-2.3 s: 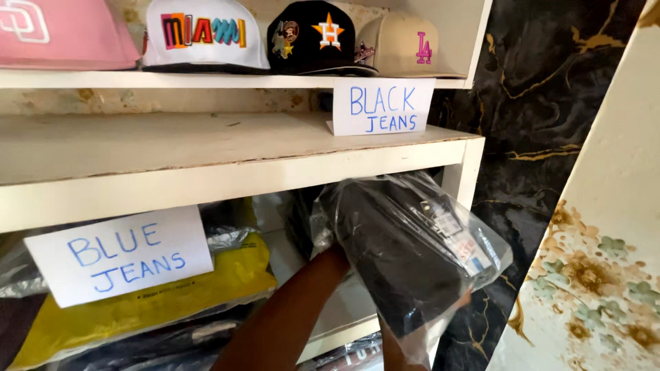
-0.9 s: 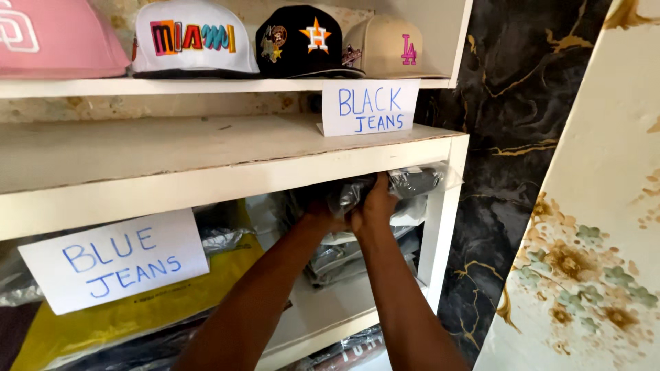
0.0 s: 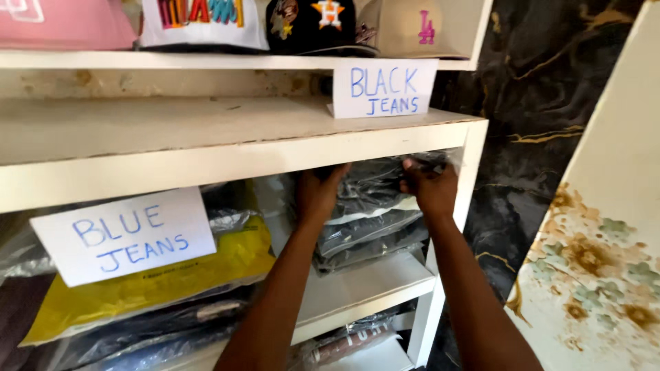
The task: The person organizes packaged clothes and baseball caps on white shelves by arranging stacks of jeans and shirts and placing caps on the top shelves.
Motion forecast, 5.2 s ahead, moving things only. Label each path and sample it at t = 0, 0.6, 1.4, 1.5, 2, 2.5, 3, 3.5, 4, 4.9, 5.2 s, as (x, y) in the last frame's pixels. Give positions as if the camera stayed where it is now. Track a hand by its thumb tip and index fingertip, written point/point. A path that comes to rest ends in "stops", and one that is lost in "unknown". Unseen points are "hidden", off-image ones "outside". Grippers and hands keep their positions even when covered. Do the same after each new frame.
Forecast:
BLACK JEANS paper sign: (384, 89) (384, 89) (384, 89) (384, 89) (384, 89) (384, 89) (384, 89) (394, 90) (478, 108) (429, 318) (402, 295)
left hand: (347, 169)/(328, 153) (360, 176)/(339, 160) (330, 164)/(327, 152) (333, 163)/(328, 154) (338, 160)/(330, 150) (359, 177)/(342, 165) (354, 93)/(344, 101) (347, 103)/(331, 98) (381, 125)/(371, 121) (364, 330)/(364, 326) (350, 305)/(347, 303)
right hand: (408, 163)/(427, 163) (417, 182)/(440, 175) (310, 241)/(347, 204) (340, 243)/(361, 213) (335, 246)/(332, 253) (374, 251)/(363, 247) (480, 110)/(478, 109) (434, 100)/(436, 100) (514, 130)/(518, 132) (488, 311)/(480, 309) (462, 297)/(458, 297)

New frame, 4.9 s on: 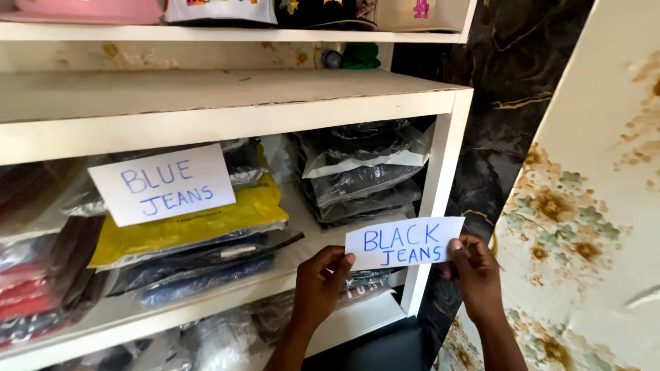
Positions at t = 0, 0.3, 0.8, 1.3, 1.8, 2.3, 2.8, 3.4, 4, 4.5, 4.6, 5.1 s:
BLACK JEANS paper sign: (403, 243) (389, 236) (380, 232) (395, 228) (409, 234) (421, 242) (400, 249) (388, 219) (373, 184) (375, 172) stops
stack of bagged dark jeans: (365, 188) (365, 188) (365, 188) (365, 188) (365, 188) (365, 188) (373, 182) (378, 173) (371, 178) (371, 187) (371, 187) (379, 176)
left hand: (352, 257)/(353, 256) (342, 242)/(340, 242) (330, 239)/(332, 238) (348, 238)/(350, 237) (353, 207)/(349, 203) (366, 175)/(368, 168) (356, 195)/(364, 180) (353, 172)/(362, 159) (349, 168)/(352, 158) (358, 160)/(351, 153) (357, 160)/(352, 153) (348, 171)/(351, 166)
right hand: (456, 244)/(450, 244) (438, 238)/(435, 239) (411, 241)/(413, 233) (434, 229)/(423, 230) (446, 236)/(434, 239) (462, 241)/(448, 241) (439, 247)/(427, 250) (427, 218)/(415, 226) (413, 182)/(393, 190) (411, 172)/(393, 180) (410, 171)/(392, 178) (406, 168)/(389, 177)

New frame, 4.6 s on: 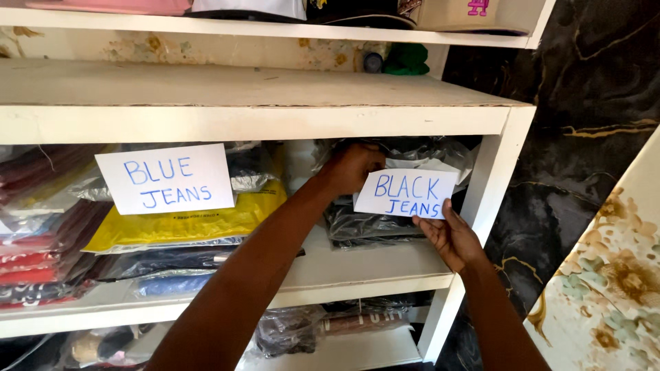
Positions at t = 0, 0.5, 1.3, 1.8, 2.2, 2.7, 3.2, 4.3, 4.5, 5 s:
BLACK JEANS paper sign: (405, 194) (403, 194) (401, 197) (398, 208) (398, 224) (397, 248) (394, 261) (432, 235) (460, 245) (491, 318)
left hand: (382, 180)/(377, 171) (369, 192)/(374, 186) (359, 202)/(350, 198) (360, 204)/(347, 204) (364, 216)/(353, 216) (360, 241)/(350, 244) (359, 253)/(351, 256) (355, 223)/(358, 228) (368, 230)/(371, 220) (373, 257)/(373, 252)
right hand: (448, 201)/(426, 205) (443, 197)/(421, 204) (431, 208)/(428, 204) (431, 217)/(428, 216) (436, 235)/(427, 238) (436, 258)/(431, 265) (428, 271)/(429, 275) (481, 248)/(474, 248) (507, 265)/(499, 268) (514, 305)/(498, 290)

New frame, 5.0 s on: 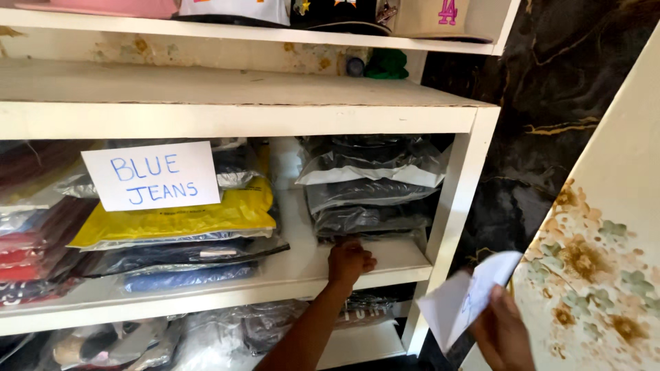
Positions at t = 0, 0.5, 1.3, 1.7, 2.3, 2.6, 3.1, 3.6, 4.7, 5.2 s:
BLACK JEANS paper sign: (472, 299) (409, 182) (399, 180) (406, 188) (384, 197) (391, 194) (431, 224) (436, 239) (419, 245) (407, 199)
stack of bagged dark jeans: (371, 201) (360, 197) (364, 199) (367, 202) (372, 218) (369, 214) (370, 198) (372, 197) (376, 202) (360, 217)
left hand: (363, 247)/(363, 242) (366, 226)/(374, 228) (356, 216)/(368, 214) (350, 222)/(369, 221) (354, 235)/(355, 240) (370, 237)/(369, 246) (359, 207)/(367, 209) (366, 208)/(370, 228) (364, 199)/(357, 190) (370, 165)/(362, 178)
right hand: (493, 285)/(479, 272) (431, 211)/(404, 210) (440, 206)/(423, 202) (446, 213)/(430, 210) (428, 214)/(414, 212) (438, 210)/(426, 207) (472, 242)/(450, 230) (481, 262)/(461, 247) (466, 247)/(459, 251) (453, 214)/(444, 215)

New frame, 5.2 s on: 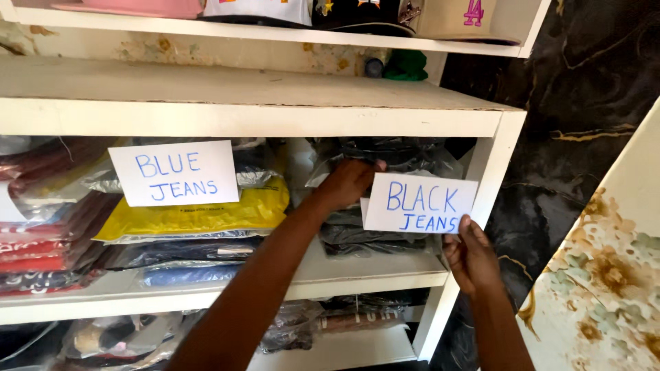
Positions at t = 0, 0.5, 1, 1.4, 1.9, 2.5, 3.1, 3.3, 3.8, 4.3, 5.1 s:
BLACK JEANS paper sign: (421, 204) (413, 181) (408, 179) (423, 206) (459, 253) (417, 180) (393, 166) (393, 167) (396, 167) (396, 171) (386, 172)
stack of bagged dark jeans: (373, 222) (378, 215) (378, 216) (371, 215) (388, 208) (381, 209) (378, 204) stops
left hand: (384, 169)/(375, 182) (380, 137)/(383, 151) (381, 198)/(380, 172) (386, 171)/(387, 165) (386, 153)/(384, 146) (371, 148)/(373, 168) (356, 174)/(350, 176) (357, 171)/(345, 178) (361, 183)/(354, 179) (355, 182)/(352, 174) (350, 187)/(339, 186)
right hand: (469, 220)/(458, 221) (461, 191)/(452, 192) (451, 192)/(442, 194) (469, 217)/(453, 215) (475, 242)/(467, 237) (467, 194)/(456, 194) (428, 190)/(427, 189) (427, 188)/(430, 192) (425, 193)/(426, 184) (423, 194)/(427, 186) (418, 193)/(419, 185)

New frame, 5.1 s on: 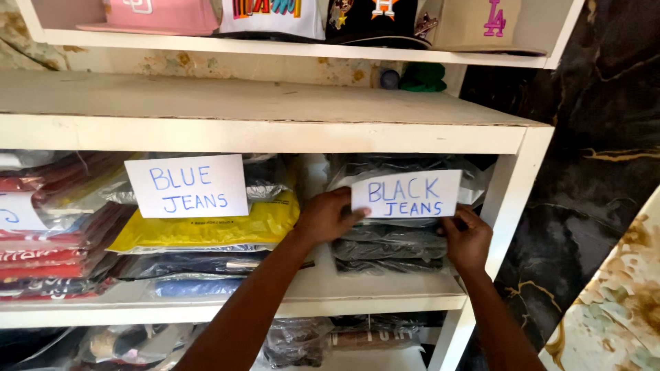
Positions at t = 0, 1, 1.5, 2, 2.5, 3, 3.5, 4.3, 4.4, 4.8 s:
left hand: (368, 209)/(357, 206) (373, 208)/(373, 193) (377, 207)/(374, 197) (375, 205)/(370, 199) (378, 205)/(365, 203) (374, 200)/(364, 201) (366, 189)/(357, 195) (351, 307)/(345, 277) (358, 318)/(353, 284) (360, 317)/(361, 289)
right hand: (441, 217)/(441, 208) (436, 214)/(443, 198) (436, 216)/(444, 203) (438, 201)/(443, 198) (436, 203)/(442, 209) (438, 207)/(447, 205) (460, 207)/(464, 201) (421, 315)/(424, 293) (415, 319)/(420, 291) (407, 332)/(414, 285)

